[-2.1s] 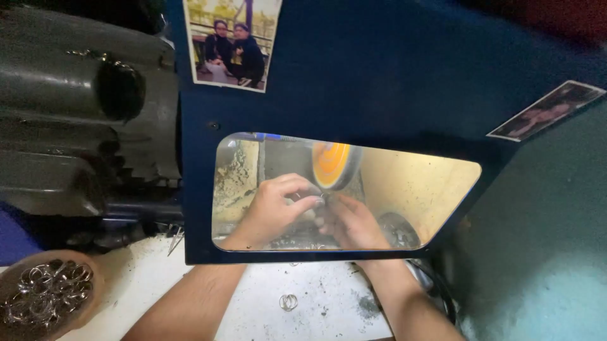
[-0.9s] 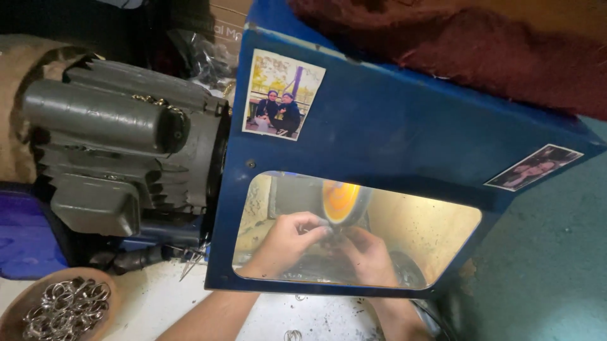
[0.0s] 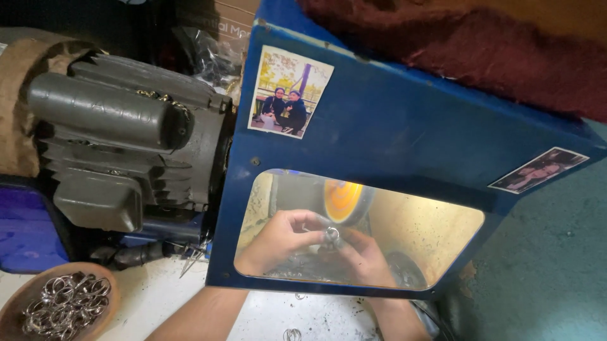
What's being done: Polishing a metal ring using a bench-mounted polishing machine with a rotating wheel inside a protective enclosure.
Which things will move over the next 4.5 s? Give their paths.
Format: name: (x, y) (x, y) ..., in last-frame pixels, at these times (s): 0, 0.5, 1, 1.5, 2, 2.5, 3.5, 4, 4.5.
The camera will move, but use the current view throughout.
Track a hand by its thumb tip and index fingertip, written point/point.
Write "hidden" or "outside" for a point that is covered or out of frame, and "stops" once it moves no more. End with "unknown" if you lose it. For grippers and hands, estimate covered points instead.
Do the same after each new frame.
silver metal ring: (332, 233) (331, 224) (332, 239) (328, 224) (334, 237) (333, 228) (312, 211) (305, 214) (303, 212)
left hand: (330, 235)/(334, 229) (328, 224)/(331, 228) (331, 241)/(332, 239) (332, 229)/(328, 226) (331, 242)/(328, 243) (332, 233)/(328, 236) (312, 213)/(312, 218) (305, 214)/(303, 210) (303, 212)/(300, 207)
right hand: (333, 237)/(321, 234) (336, 229)/(324, 228) (335, 240)/(322, 236) (333, 228)/(322, 227) (341, 234)/(330, 236) (335, 228)/(327, 234) (322, 245)/(324, 232) (334, 260)/(318, 234) (322, 249)/(322, 222)

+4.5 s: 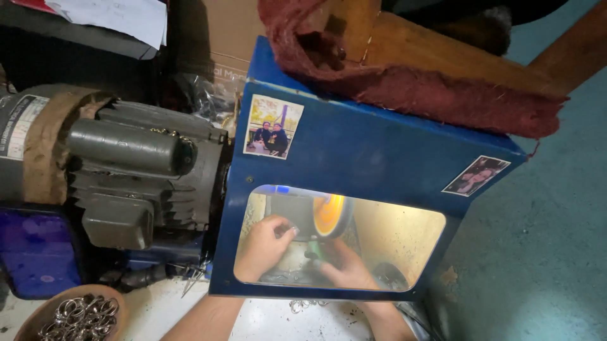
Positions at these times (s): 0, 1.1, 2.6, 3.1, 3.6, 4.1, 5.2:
silver metal ring: (295, 229) (297, 230) (320, 240) (320, 243) (320, 237) (324, 247) (323, 242)
green polishing compound block: (315, 251) (332, 257) hidden hidden hidden hidden hidden
left hand: (295, 230)/(292, 225) (298, 230)/(296, 227) (319, 240)/(323, 247) (320, 245)/(319, 250) (322, 237)/(325, 245) (323, 248)/(323, 251) (321, 246)/(319, 251)
right hand: (313, 262)/(312, 238) (316, 258)/(318, 236) (323, 238)/(315, 241) (323, 241)/(315, 243) (319, 242)/(313, 240) (324, 251)/(321, 244) (326, 246)/(321, 235)

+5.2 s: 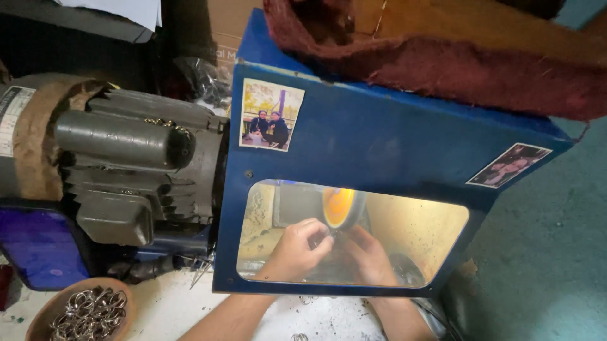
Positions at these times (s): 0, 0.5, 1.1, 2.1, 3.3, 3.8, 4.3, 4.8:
left hand: (330, 238)/(328, 243) (328, 237)/(324, 242) (325, 236)/(319, 240) (324, 239)/(314, 251) (328, 241)/(325, 240) (326, 229)/(330, 239) stops
right hand: (336, 238)/(330, 226) (333, 234)/(332, 221) (329, 234)/(329, 222) (323, 245)/(319, 240) (326, 245)/(325, 237) (330, 235)/(326, 232) (331, 233)/(327, 229) (331, 230)/(327, 230)

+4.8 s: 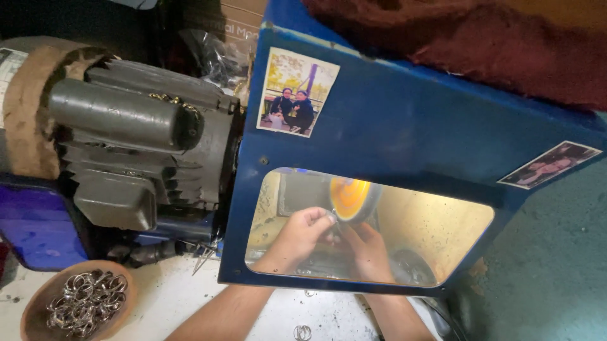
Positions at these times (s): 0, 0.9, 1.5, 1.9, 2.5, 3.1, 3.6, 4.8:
silver metal ring: (334, 216) (338, 230) (340, 222) (341, 231) (337, 225) (341, 228) (339, 223) (339, 230)
left hand: (333, 218)/(338, 228) (338, 234)/(337, 228) (342, 226)/(342, 224) (342, 240)/(342, 233) (343, 227)/(343, 223) (340, 230)/(340, 228) (339, 223)/(339, 223) (337, 231)/(338, 231)
right hand: (339, 222)/(333, 221) (341, 228)/(326, 229) (341, 223)/(331, 222) (345, 232)/(336, 228) (340, 228)/(336, 225) (343, 234)/(341, 221) (340, 224)/(347, 214) (345, 241)/(353, 209)

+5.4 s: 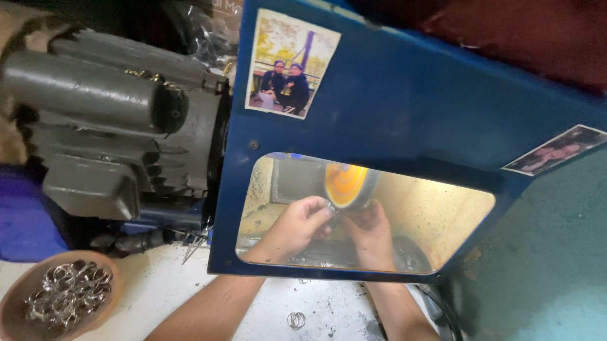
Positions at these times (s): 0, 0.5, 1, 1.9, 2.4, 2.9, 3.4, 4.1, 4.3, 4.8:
silver metal ring: (335, 209) (341, 223) (336, 214) (331, 209) (335, 220) (337, 222) (334, 217) (335, 212) (334, 210) (336, 219)
left hand: (331, 210)/(338, 210) (343, 227)/(340, 228) (338, 221)/(335, 224) (329, 212)/(324, 219) (332, 223)/(334, 215) (334, 227)/(334, 213) (336, 216)/(337, 212) (334, 209)/(340, 216) (331, 208)/(338, 214) (331, 214)/(338, 210)
right hand: (339, 219)/(356, 202) (340, 234)/(359, 219) (337, 219)/(332, 214) (330, 211)/(327, 212) (334, 225)/(337, 220) (337, 231)/(334, 223) (334, 226)/(330, 221) (339, 214)/(332, 213) (335, 214)/(331, 208) (334, 223)/(334, 222)

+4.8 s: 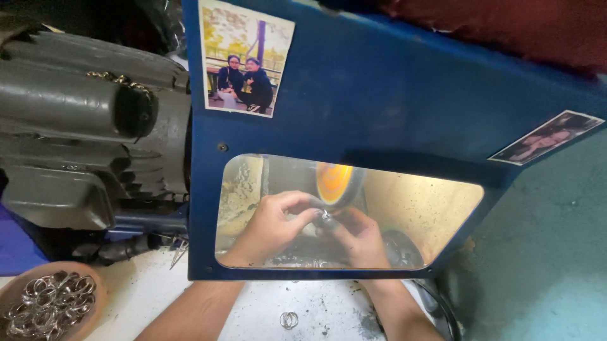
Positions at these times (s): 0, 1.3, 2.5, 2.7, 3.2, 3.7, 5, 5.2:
silver metal ring: (324, 215) (337, 215) (335, 211) (333, 211) (333, 217) (332, 222) (339, 218) (335, 215)
left hand: (318, 210)/(326, 206) (332, 217)/(333, 216) (325, 216)/(329, 210) (325, 215)/(330, 209) (328, 220)/(331, 217) stops
right hand: (322, 220)/(323, 218) (340, 219)/(342, 218) (333, 217)/(338, 214) (335, 217)/(339, 213) (334, 226)/(340, 224) (331, 227)/(337, 222) (339, 225)/(360, 222) (338, 220)/(364, 224)

